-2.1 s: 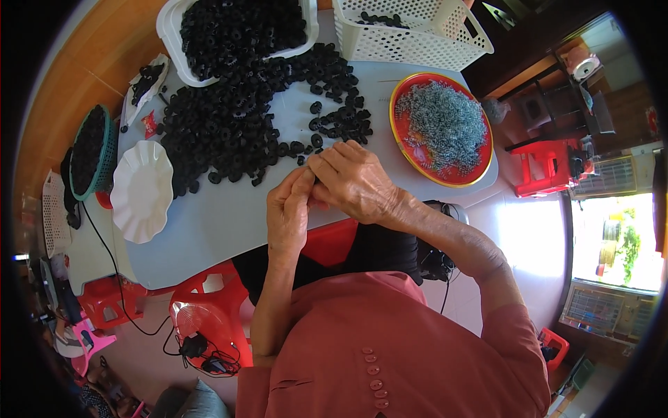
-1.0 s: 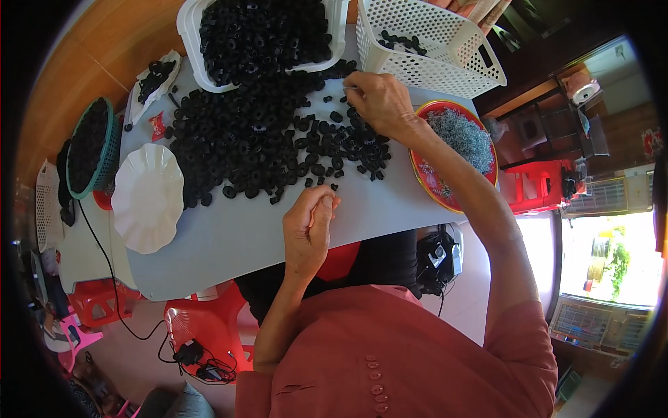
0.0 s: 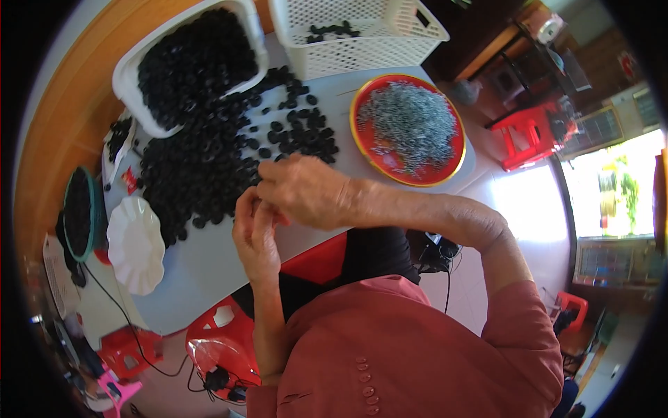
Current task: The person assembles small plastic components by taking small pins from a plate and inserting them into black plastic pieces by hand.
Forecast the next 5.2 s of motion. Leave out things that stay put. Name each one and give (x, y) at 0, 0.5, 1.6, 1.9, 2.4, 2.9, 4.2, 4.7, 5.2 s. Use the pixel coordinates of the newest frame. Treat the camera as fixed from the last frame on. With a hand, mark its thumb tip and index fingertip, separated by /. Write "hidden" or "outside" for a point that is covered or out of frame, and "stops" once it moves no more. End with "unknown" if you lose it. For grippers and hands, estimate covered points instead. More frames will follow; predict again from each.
black oval plastic piece: hidden (311, 186) (317, 194) (326, 195) (323, 197) (300, 199) (289, 204) (291, 201) (274, 204)
left hand: (261, 199)/(264, 188) (302, 187)/(311, 177) (312, 198)/(322, 185) (323, 199)/(333, 189) (318, 199)/(330, 189) (295, 201)/(312, 189) (285, 208)/(294, 200) (285, 205)/(297, 195) (265, 207)/(281, 199)
right hand: (280, 209)/(269, 198) (332, 199)/(323, 185) (396, 165)/(387, 159) (395, 169)/(396, 163) (340, 189)/(330, 185) (316, 192)/(300, 190) (303, 183)/(293, 182) (299, 193)/(291, 188) (293, 192)/(281, 191)

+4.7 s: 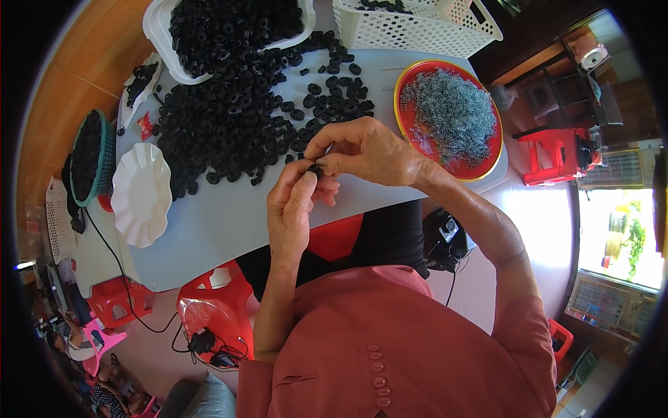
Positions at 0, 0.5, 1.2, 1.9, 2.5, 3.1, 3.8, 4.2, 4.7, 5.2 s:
black oval plastic piece: (314, 170) (296, 171) (300, 172) (309, 171) (313, 172) (314, 175) (319, 173) (316, 169) stops
left hand: (307, 173)/(321, 164) (285, 172)/(304, 166) (292, 177)/(305, 165) (301, 172)/(314, 162) (310, 174)/(322, 166) (313, 174)/(324, 168) (317, 174)/(327, 170) (314, 171)/(325, 165) (317, 163)/(326, 163) (311, 166)/(322, 162)

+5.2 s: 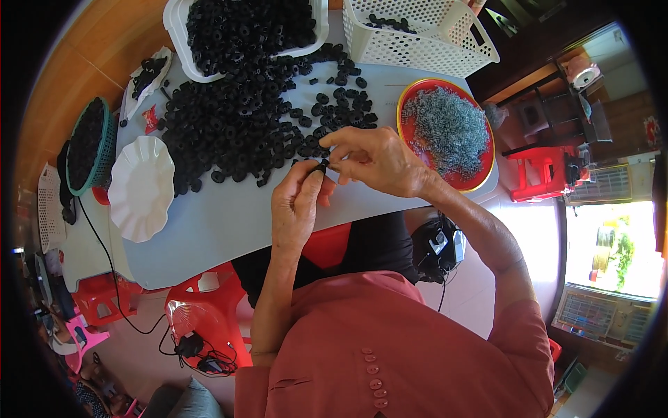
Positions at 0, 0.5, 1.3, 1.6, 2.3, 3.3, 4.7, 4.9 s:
left hand: (317, 170)/(327, 168) (322, 169)/(330, 164) (310, 163)/(328, 164) (313, 168)/(331, 173) (295, 175)/(313, 181) (309, 175)/(317, 174) (314, 191)/(327, 185) (328, 199)/(337, 196)
right hand: (341, 162)/(329, 153) (332, 161)/(322, 159) (320, 181)/(325, 158) (327, 187)/(320, 155) (347, 69)/(345, 52) (327, 102)/(320, 91) (441, 148)/(434, 140) (455, 165)/(449, 162)

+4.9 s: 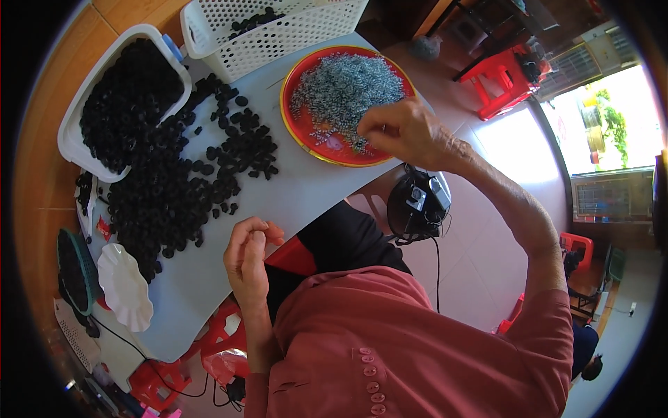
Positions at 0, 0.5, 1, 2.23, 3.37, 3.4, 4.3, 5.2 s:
black oval plastic piece: hidden hidden hidden hidden (262, 210) (262, 211) (249, 219) (229, 218)
left hand: (256, 232)/(265, 224) (265, 223)/(274, 215) (273, 220)/(282, 213) (210, 151)/(208, 143) (266, 214)/(267, 207) (266, 214)/(267, 207) (253, 227)/(250, 213) (232, 224)/(232, 210)
right hand: (372, 134)/(365, 133) (366, 134)/(360, 134) (369, 149)/(364, 141) (353, 146)/(352, 142) (275, 212)/(265, 202) (275, 213)/(265, 204) (229, 112)/(224, 109) (220, 194)/(219, 197)

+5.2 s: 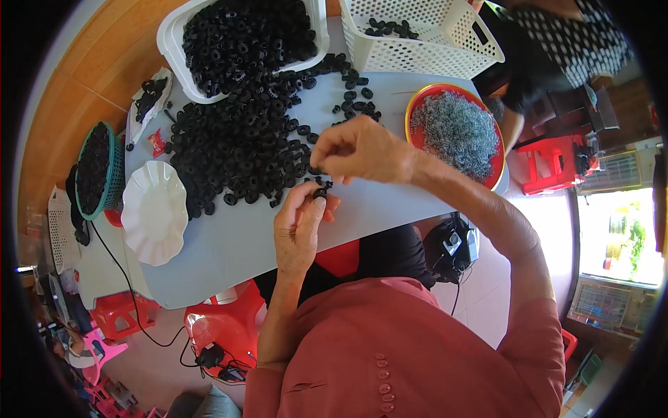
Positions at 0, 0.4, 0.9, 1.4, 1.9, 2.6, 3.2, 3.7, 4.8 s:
small black plastic plunger: (316, 170) (333, 187) hidden hidden hidden hidden hidden (324, 184) (329, 186)
right hand: (326, 167)/(319, 168) (341, 190)/(327, 187) (341, 189)/(329, 186) (342, 189)/(334, 188) (340, 184)/(335, 182) (337, 182)/(331, 182) (332, 179)/(327, 179) (334, 182)/(324, 179) (339, 184)/(327, 184)

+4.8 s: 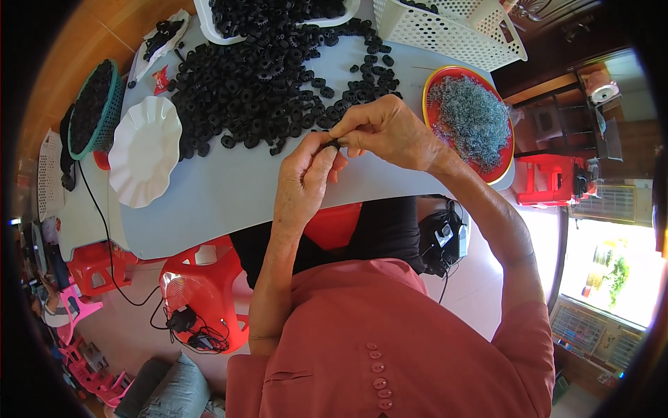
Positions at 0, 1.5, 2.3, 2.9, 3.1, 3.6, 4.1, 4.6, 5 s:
black oval plastic piece: (330, 146) (329, 140) outside hidden hidden hidden hidden hidden hidden
black oval plastic piece: hidden hidden hidden hidden hidden hidden (329, 72) (329, 137) (346, 153)
left hand: (332, 147)/(341, 144) (316, 141)/(335, 134) (309, 146)/(324, 145) (322, 158)/(328, 151) (319, 157)/(325, 149) (321, 159)/(325, 150) (318, 155)/(324, 146) (320, 134)/(326, 133) (340, 154)/(348, 144)
right hand: (346, 140)/(333, 138) (335, 155)/(331, 122) (441, 4)/outside (322, 67)/(314, 52) (357, 46)/(356, 43) (318, 80)/(310, 68) (335, 75)/(328, 65) (339, 152)/(338, 136) (445, 136)/(444, 133)

